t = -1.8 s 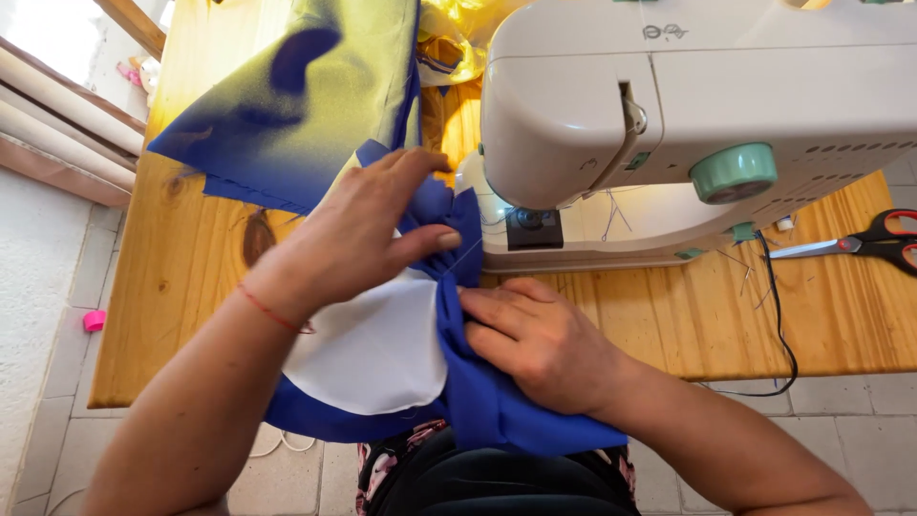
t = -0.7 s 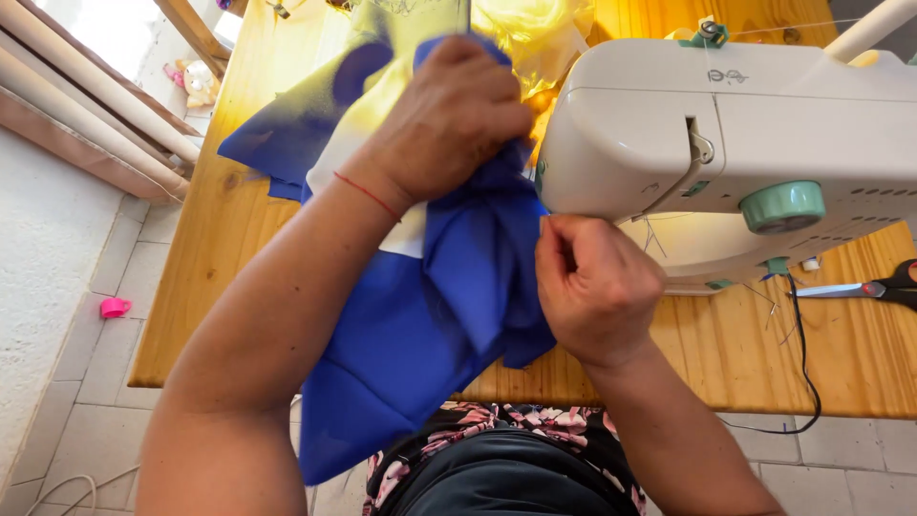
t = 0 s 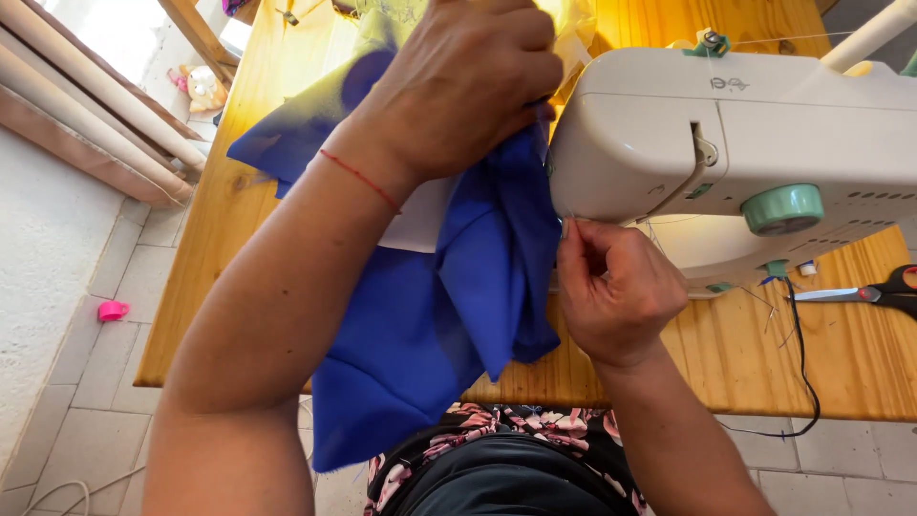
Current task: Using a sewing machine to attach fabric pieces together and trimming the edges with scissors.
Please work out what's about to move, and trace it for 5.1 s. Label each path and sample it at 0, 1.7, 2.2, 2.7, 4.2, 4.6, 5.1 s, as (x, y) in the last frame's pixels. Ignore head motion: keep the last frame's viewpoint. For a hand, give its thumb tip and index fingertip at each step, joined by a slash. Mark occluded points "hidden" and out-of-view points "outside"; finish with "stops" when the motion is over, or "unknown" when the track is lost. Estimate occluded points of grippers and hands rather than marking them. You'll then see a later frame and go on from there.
blue garment with white oval patch: (437, 258) hidden (154, 225) hidden (357, 298) (353, 291) (361, 289)

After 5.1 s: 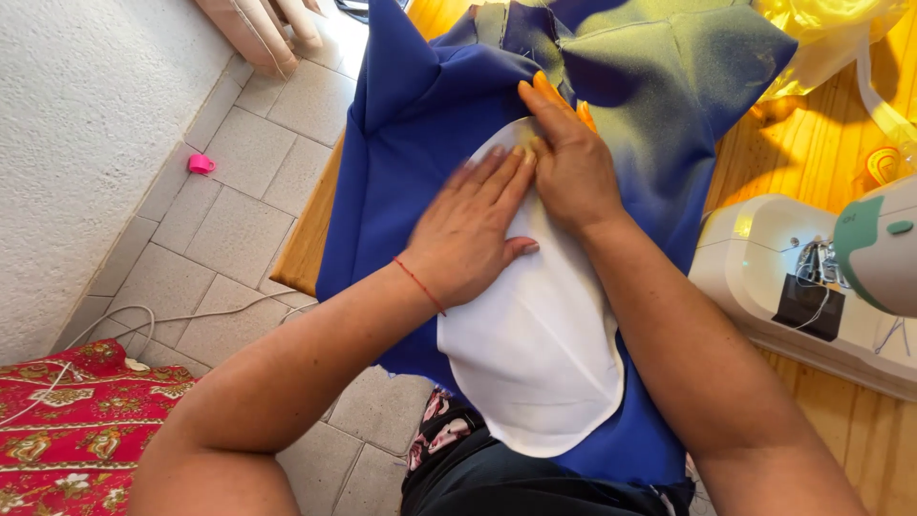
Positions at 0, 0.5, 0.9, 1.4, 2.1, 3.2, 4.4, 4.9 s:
blue garment with white oval patch: (527, 261) (537, 258) (535, 256) (535, 256) (535, 256) (538, 231) (527, 229) (527, 229)
left hand: (537, 245)/(531, 161) (571, 222)/(555, 142) (564, 210)/(554, 140) (572, 222)/(558, 144) (571, 217)/(558, 142) unknown
right hand: (542, 148)/(521, 86) (598, 119)/(587, 81) (552, 102)/(541, 91) (569, 96)/(559, 89) (604, 75)/(586, 55) (644, 202)/(642, 156) (650, 227)/(634, 186) (539, 313)/(566, 226)

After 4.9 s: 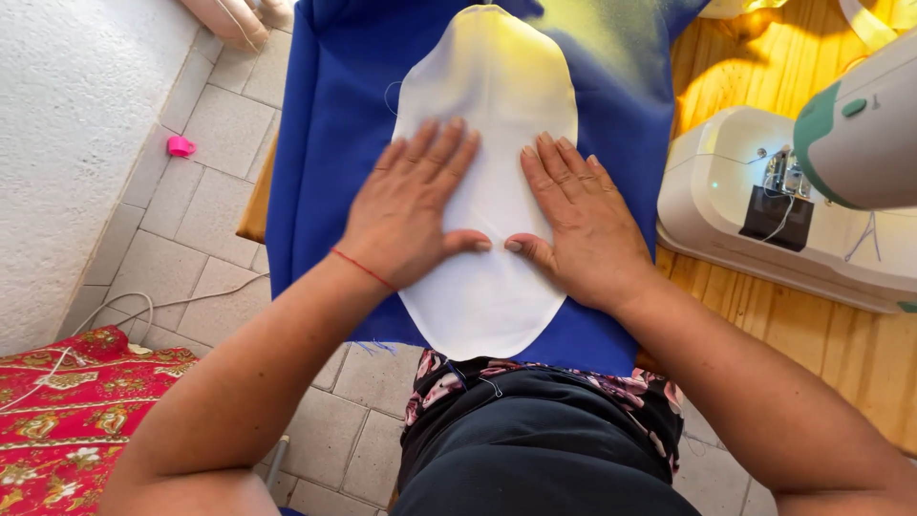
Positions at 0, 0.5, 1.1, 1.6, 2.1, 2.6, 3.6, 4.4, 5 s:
blue garment with white oval patch: (484, 158) (484, 158) (466, 175) (465, 157) (458, 208) (452, 202) (489, 159) (477, 164) (491, 167)
left hand: (493, 251)/(476, 140) (488, 230)/(475, 132) (423, 337)/(452, 326) (395, 214)/(399, 219) (397, 146)/(412, 150) (509, 337)/(519, 338) (405, 353)/(414, 355) (487, 217)/(506, 189) (521, 172)/(532, 128)
right hand: (501, 245)/(524, 155) (493, 200)/(496, 136) (548, 377)/(495, 317) (580, 230)/(548, 213) (508, 226)/(465, 145) (534, 255)/(475, 199) (447, 271)/(456, 166) (491, 207)/(491, 187) (527, 193)/(538, 133)

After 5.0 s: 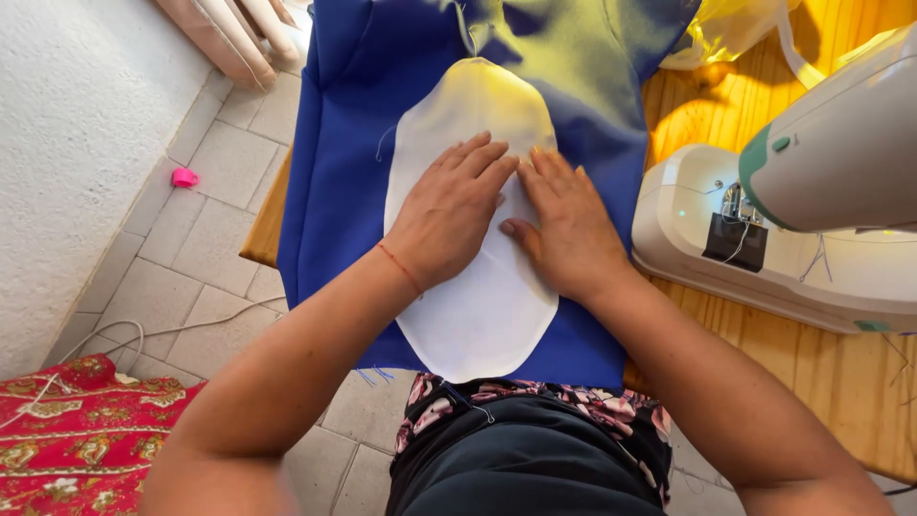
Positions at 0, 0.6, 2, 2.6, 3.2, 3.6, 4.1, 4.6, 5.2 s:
blue garment with white oval patch: (476, 193) (464, 219) (463, 233) (473, 236) (464, 228) (458, 221) (451, 196) stops
left hand: (503, 199)/(513, 160) (480, 191)/(475, 149) (492, 178)/(474, 122) (491, 178)/(479, 114) unknown
right hand: (509, 218)/(519, 165) (484, 181)/(475, 160) (481, 73)/(465, 72) (499, 158)/(486, 114) (507, 218)/(500, 167) (483, 266)/(493, 185) (512, 320)/(516, 222) (530, 338)/(544, 229) (519, 349)/(540, 219)

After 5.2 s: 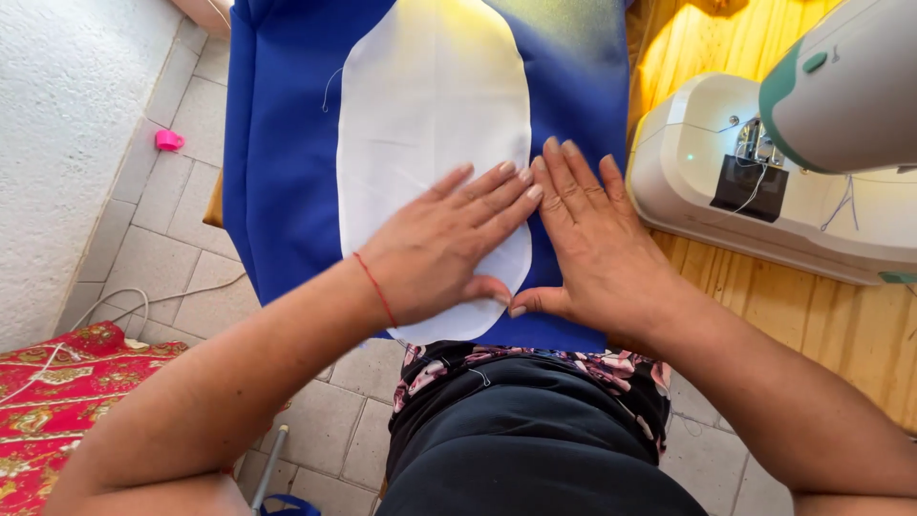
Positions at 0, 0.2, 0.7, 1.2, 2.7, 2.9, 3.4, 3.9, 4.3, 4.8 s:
blue garment with white oval patch: (433, 143) (433, 143) (433, 143) (433, 143) (433, 143) (439, 145) (439, 147) (447, 150) (444, 150) (444, 197)
left hand: (503, 292)/(526, 182) (492, 305)/(523, 199) (495, 303)/(519, 197) (457, 313)/(505, 211) (437, 236)/(398, 126) (423, 139)/(421, 126) (428, 139)/(404, 72) (435, 75)/(432, 49) (443, 86)/(431, 22) (444, 182)/(434, 112)
right hand: (513, 314)/(534, 171) (515, 311)/(532, 175) (551, 288)/(566, 208) (543, 298)/(536, 219) (450, 244)/(449, 157) (445, 143)/(440, 133) (439, 134)/(438, 70) (443, 63)/(440, 42) (453, 51)/(439, 7) (453, 159)/(447, 101)

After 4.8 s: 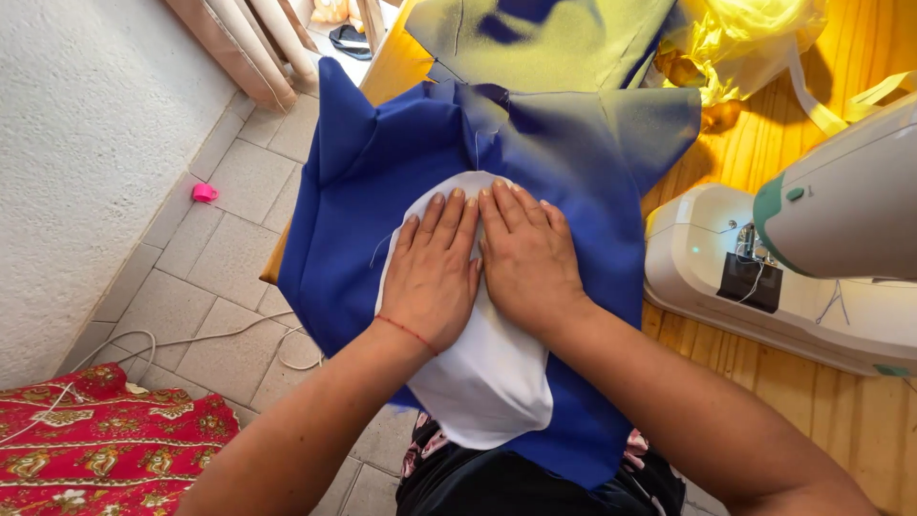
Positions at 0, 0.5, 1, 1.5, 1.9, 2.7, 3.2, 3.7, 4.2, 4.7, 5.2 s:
blue garment with white oval patch: (473, 272) (473, 258) (481, 247) (481, 243) (479, 246) (480, 247) (476, 246) (481, 248) stops
left hand: (477, 260)/(473, 201) (468, 200)/(461, 175) (471, 170)/(466, 170) (455, 169)/(466, 162) (455, 169)/(461, 167) (465, 168)/(462, 169) (452, 167)/(456, 169) (466, 169)/(465, 168) (469, 170)/(461, 173) (464, 161)/(462, 173) (471, 171)/(470, 166)
right hand: (486, 241)/(484, 193) (493, 209)/(490, 176) (497, 205)/(515, 158) (495, 163)/(482, 147) (481, 147)/(471, 152) (489, 180)/(491, 182) (503, 182)/(503, 184) (476, 136)/(467, 127) (475, 154)/(482, 158) (476, 148)/(483, 150) (483, 158)/(485, 119)

